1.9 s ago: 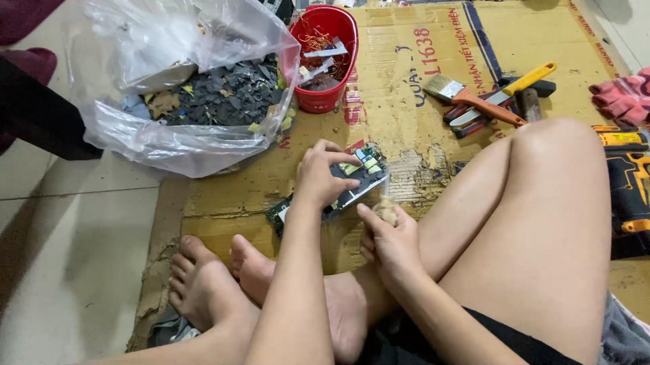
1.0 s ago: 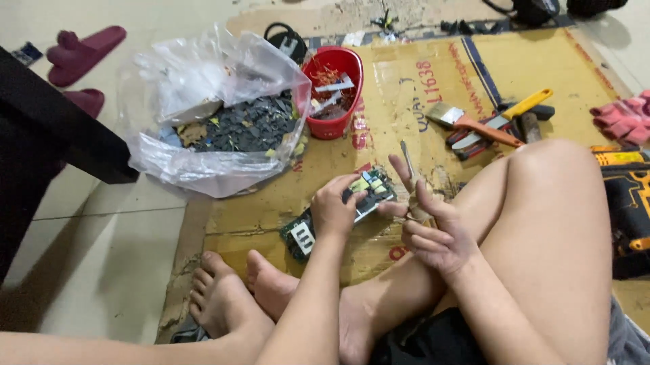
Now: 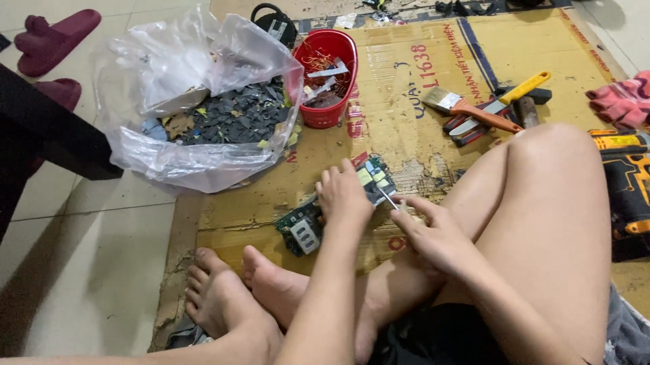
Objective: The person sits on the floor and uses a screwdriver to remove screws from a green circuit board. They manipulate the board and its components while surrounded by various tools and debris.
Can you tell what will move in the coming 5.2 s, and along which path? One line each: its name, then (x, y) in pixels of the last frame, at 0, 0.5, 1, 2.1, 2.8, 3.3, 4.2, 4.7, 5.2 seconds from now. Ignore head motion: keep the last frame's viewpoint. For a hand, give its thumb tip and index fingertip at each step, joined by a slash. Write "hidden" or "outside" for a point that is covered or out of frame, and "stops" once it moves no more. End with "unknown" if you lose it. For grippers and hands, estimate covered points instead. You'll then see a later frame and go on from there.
screwdriver with beige wrapped handle: (404, 215) (400, 227) (400, 227) (405, 230) (399, 223) (392, 208) (369, 222) (361, 224) (364, 227)
left hand: (371, 206)/(344, 167) (368, 217)/(348, 178) (365, 217)/(349, 180) (365, 215)/(351, 180) (365, 213)/(351, 176) (362, 210)/(348, 180) (359, 208)/(347, 180) (355, 210)/(348, 185) (367, 194)/(351, 168)
right hand: (394, 214)/(390, 205) (387, 238)/(388, 231) (401, 235)/(396, 238) (393, 234)/(397, 226) (389, 232)/(392, 221) (385, 216)/(386, 209) (364, 228)/(373, 227) (350, 226)/(362, 221) (350, 232)/(366, 222)

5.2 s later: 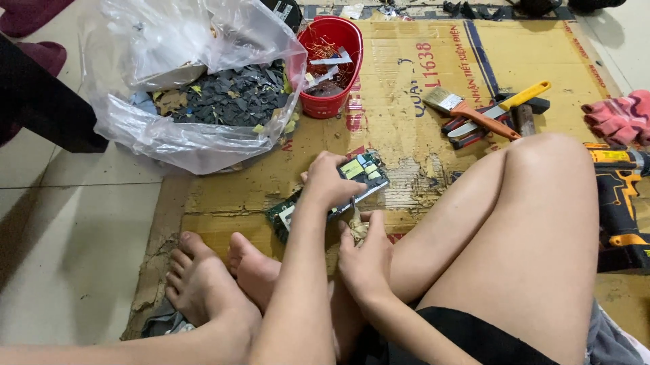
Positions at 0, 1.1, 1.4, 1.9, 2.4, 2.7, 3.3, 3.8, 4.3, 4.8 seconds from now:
screwdriver with beige wrapped handle: (357, 224) (375, 221) (377, 222) (396, 225) (392, 225) (387, 223) (377, 215) (360, 215) (361, 210) (359, 208)
left hand: (362, 191)/(347, 163) (351, 184)/(338, 143) (342, 203)/(332, 179) (353, 210)/(336, 173) (353, 210)/(342, 180) (350, 213)/(339, 184) (350, 212)/(336, 181) (348, 198)/(338, 175) (350, 170)/(333, 134) (349, 172)/(351, 163)
right hand: (343, 229)/(360, 220) (363, 225)/(375, 220) (370, 227)/(376, 218) (391, 234)/(394, 219) (384, 231)/(387, 218) (381, 229)/(383, 216) (370, 216)/(373, 211) (350, 211)/(361, 210) (356, 201)/(357, 208) (354, 199)/(356, 206)

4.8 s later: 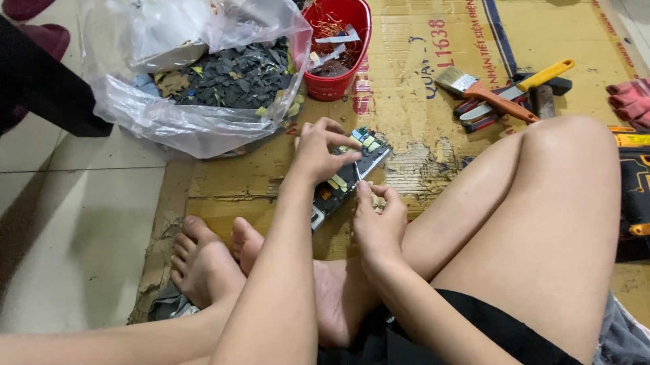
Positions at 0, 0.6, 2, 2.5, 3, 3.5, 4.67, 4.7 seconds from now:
screwdriver with beige wrapped handle: (367, 194) (371, 193) (414, 176) (413, 187) (407, 191) stops
left hand: (357, 156)/(359, 147) (364, 158)/(365, 151) (340, 145)/(334, 141) (367, 184)/(337, 150) (375, 195)/(336, 147) (374, 200)/(342, 159) stops
right hand: (362, 184)/(363, 191) (366, 186)/(369, 190) (406, 168)/(411, 170) (403, 197)/(412, 179) (399, 200)/(405, 183) (401, 200)/(401, 192) (394, 190)/(400, 186) (395, 189)/(402, 185)

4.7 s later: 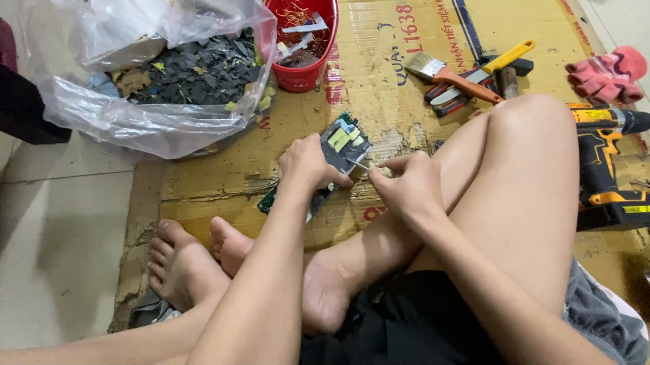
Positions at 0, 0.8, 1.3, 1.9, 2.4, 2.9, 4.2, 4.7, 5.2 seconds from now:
screwdriver with beige wrapped handle: (379, 173) (349, 187) (373, 156) (363, 166) (341, 191) (344, 188) (356, 169) (348, 176) (348, 186)
left hand: (350, 187)/(320, 152) (343, 182)/(315, 150) (347, 184)/(313, 151) (345, 183)/(311, 150) (338, 173)/(318, 151) (330, 177)/(309, 145) (333, 176)/(310, 150) (341, 181)/(310, 150) (340, 150)/(335, 130)
right hand: (371, 173)/(378, 169) (340, 180)/(354, 177) (380, 154)/(375, 159) (357, 172)/(358, 169) (329, 181)/(344, 175) (333, 182)/(344, 174) (348, 167)/(354, 169) (342, 179)/(344, 174) (341, 181)/(342, 173)

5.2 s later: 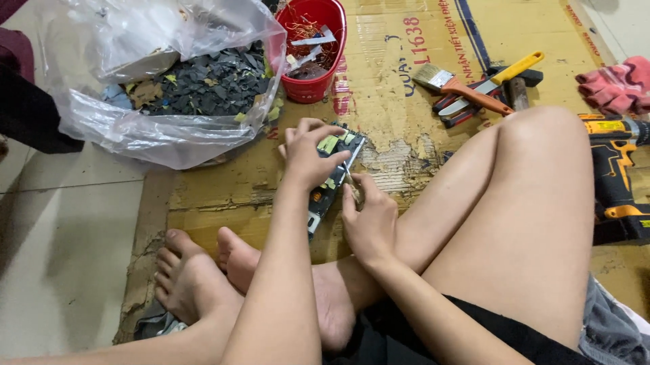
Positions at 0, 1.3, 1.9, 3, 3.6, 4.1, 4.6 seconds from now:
green circuit board: (325, 180) (326, 174) (320, 183) (322, 191) (320, 195) (323, 189) (325, 189)
screwdriver with beige wrapped handle: (355, 192) (355, 176) (391, 167) (405, 188) (395, 194) (378, 198) (377, 197)
left hand: (347, 155)/(342, 136) (286, 100)/(282, 74) (362, 176)/(315, 153) (359, 212)/(329, 153) (363, 197)/(331, 163) (364, 182)/(326, 161) (370, 168)/(363, 150)
right hand: (348, 187)/(349, 179) (346, 182)/(349, 171) (382, 171)/(390, 161) (402, 195)/(401, 191) (386, 198)/(389, 191) (372, 198)/(377, 194) (370, 191)/(375, 188)

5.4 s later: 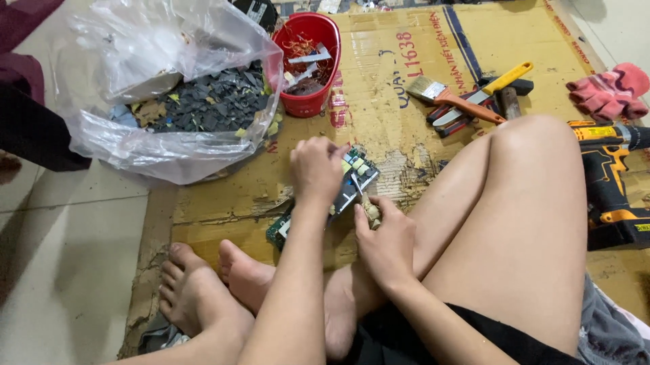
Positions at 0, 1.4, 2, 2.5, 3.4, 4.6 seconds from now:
green circuit board: (325, 198) (321, 204) (312, 185) stops
screwdriver with beige wrapped handle: (367, 205) (383, 191) (381, 192) (382, 194) (380, 195) (389, 186)
left hand: (345, 151)/(336, 157) (365, 201)/(326, 164) (344, 188)/(313, 159) (311, 145)/(307, 157) (340, 169)/(319, 149) (346, 201)/(326, 158)
right hand: (360, 209)/(367, 199) (375, 193)/(384, 184) (370, 193)/(380, 185) (370, 195)/(380, 186) (371, 196)/(380, 189) (377, 178)/(382, 175)

